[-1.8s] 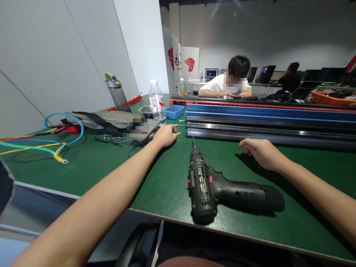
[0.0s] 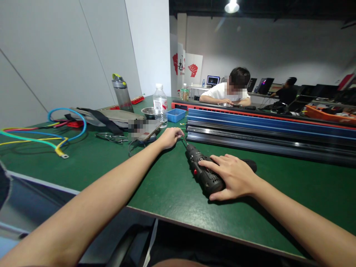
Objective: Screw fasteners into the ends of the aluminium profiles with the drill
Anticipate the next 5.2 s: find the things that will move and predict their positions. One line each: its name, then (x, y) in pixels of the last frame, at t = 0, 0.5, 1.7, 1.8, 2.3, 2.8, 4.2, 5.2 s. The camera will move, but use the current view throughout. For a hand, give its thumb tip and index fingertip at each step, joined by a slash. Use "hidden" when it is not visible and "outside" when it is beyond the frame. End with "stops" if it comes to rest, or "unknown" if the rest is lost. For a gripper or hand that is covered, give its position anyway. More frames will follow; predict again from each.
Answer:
left hand: (180, 137)/(184, 137) (178, 138)/(184, 138) (180, 136)/(185, 137) (180, 136)/(185, 137) (181, 136)/(185, 136) (173, 137)/(178, 134) (178, 132)/(176, 132) (184, 134)/(179, 134)
right hand: (209, 202)/(199, 163) (210, 202)/(199, 163) (209, 203)/(199, 163) (210, 203)/(199, 163) (210, 203)/(199, 163) (209, 203)/(199, 162) (254, 139)/(250, 137) (252, 141)/(250, 138)

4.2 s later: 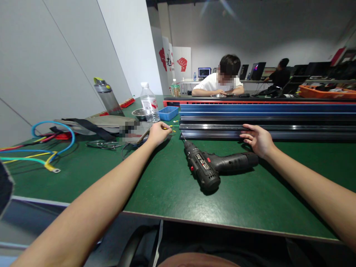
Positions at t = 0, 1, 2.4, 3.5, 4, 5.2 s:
black cordless drill: (210, 165) (210, 165) (210, 164) (208, 164) (207, 164) (202, 167)
short yellow-green wire with ring terminal: (171, 130) (174, 131) (177, 131) (177, 131) stops
left hand: (172, 131)/(169, 130) (177, 131)/(173, 132) (177, 134)/(178, 132) (178, 133)/(178, 132) (178, 133)/(179, 133) (180, 134)/(181, 135)
right hand: (247, 127)/(244, 126) (246, 129)/(244, 127) (218, 173)/(208, 152) (220, 174)/(210, 156) (219, 175)/(209, 155) (199, 193)/(184, 159)

